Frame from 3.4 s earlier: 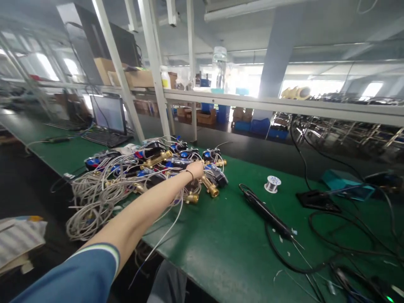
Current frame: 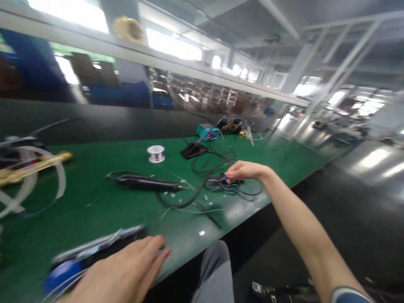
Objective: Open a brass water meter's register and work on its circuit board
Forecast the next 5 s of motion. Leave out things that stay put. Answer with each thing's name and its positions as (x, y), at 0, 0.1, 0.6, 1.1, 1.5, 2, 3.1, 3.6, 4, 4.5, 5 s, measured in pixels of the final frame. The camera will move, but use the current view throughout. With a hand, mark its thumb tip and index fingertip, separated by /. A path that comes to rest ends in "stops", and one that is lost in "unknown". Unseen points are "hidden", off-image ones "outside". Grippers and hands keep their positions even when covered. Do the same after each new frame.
brass water meter with black register housing: hidden hidden hidden (110, 279) outside (72, 289) (75, 293) (69, 296) (69, 297) (66, 298) (75, 293)
blue-handled cutting pliers: (225, 181) (244, 152) (241, 180) (238, 213) (152, 249) (135, 257) (124, 259) (114, 265) (124, 260) (112, 264) (89, 273)
clear register cover with circuit board: hidden hidden hidden (110, 250) (71, 261) (98, 249) (92, 254) (86, 256) (82, 256) (63, 265) (79, 257)
right hand: (227, 176)/(229, 181) (245, 156)/(245, 160) unknown

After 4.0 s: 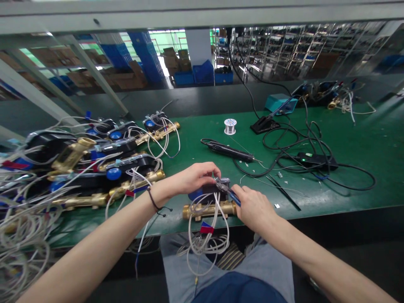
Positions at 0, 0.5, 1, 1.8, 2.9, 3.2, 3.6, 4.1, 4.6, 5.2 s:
blue-handled cutting pliers: (232, 195) (227, 194) (218, 194) (231, 201) (324, 215) (359, 236) (365, 260) (350, 256) outside (377, 278)
clear register cover with circuit board: (215, 182) (208, 183) (207, 182) (212, 177) stops
left hand: (216, 182)/(219, 182) (195, 173)/(194, 168) (198, 186)/(198, 187) (195, 157)/(192, 164) (201, 182)/(205, 186) unknown
right hand: (239, 202)/(234, 195) (236, 199)/(227, 189) (224, 190)/(220, 187) (238, 207)/(236, 203) (313, 219)/(310, 221) (345, 239)/(336, 236) (356, 259)/(340, 255) (343, 256)/(332, 256) outside (374, 274)/(360, 272)

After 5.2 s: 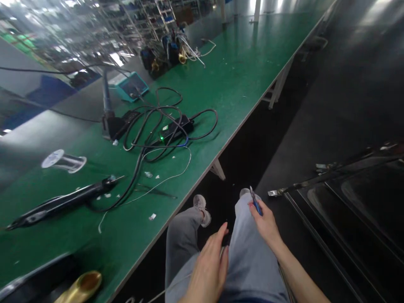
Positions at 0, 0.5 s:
blue-handled cutting pliers: (256, 202) (269, 164)
left hand: (224, 250)/(227, 225) (243, 203)/(243, 200)
right hand: (250, 204)/(249, 206) (264, 162)/(263, 166)

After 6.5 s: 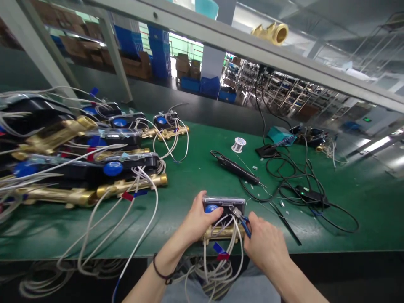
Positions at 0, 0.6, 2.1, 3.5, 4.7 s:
blue-handled cutting pliers: (244, 224) (311, 231) (310, 217) stops
black tweezers: (287, 225) (287, 225) (255, 203) (247, 207) (230, 206)
left hand: (221, 208)/(207, 193) (228, 203)/(212, 190) (225, 203)/(210, 190) (222, 204)/(207, 190) (221, 202)/(204, 188)
right hand: (248, 230)/(248, 229) (306, 232)/(310, 238) (269, 206)/(264, 207) (255, 210)/(251, 210) (239, 220)/(237, 212)

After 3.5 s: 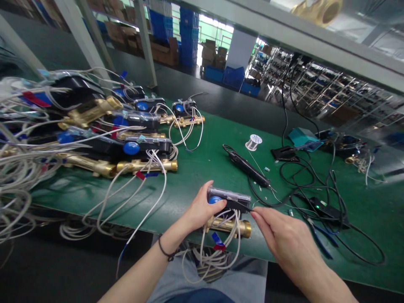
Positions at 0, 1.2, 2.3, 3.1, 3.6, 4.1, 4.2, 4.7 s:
black tweezers: (250, 210) (232, 204) (252, 205) (244, 206) (232, 202) (234, 191) (236, 188) (239, 171)
clear register cover with circuit board: (230, 194) (229, 192) (232, 190) (232, 193) (230, 191) (231, 184) (231, 183) (232, 178)
right hand: (258, 217)/(254, 215) (239, 222)/(238, 213) (257, 217)/(257, 209) (250, 212)/(246, 209) (242, 217)/(239, 208) (241, 201)/(240, 201) (243, 198)/(241, 200) (244, 176)/(242, 178)

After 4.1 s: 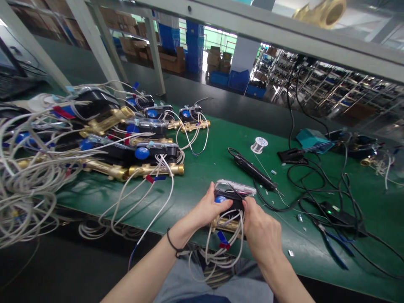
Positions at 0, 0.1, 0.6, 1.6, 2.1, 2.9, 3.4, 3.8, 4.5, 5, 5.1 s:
brass water meter with black register housing: (230, 212) (230, 212) (237, 218) (234, 211) (230, 211) (231, 219) (225, 213) (207, 196) (215, 211) stops
black tweezers: (239, 194) (240, 192) (243, 175) (248, 149) (241, 151) (243, 154) hidden hidden hidden hidden hidden
clear register cover with circuit board: (235, 188) (236, 187) (236, 182) (236, 182) (232, 181) (232, 185) (239, 169) (252, 177) (259, 221) (259, 222) (259, 226)
right hand: (246, 205)/(245, 205) (247, 202)/(246, 204) (248, 180)/(247, 182) (248, 153)/(252, 152) (242, 151)/(244, 150) (222, 175)/(227, 179) (248, 158)/(248, 163) (270, 188)/(272, 187) (254, 237)/(251, 237) (257, 244)/(252, 236) (264, 247)/(258, 232)

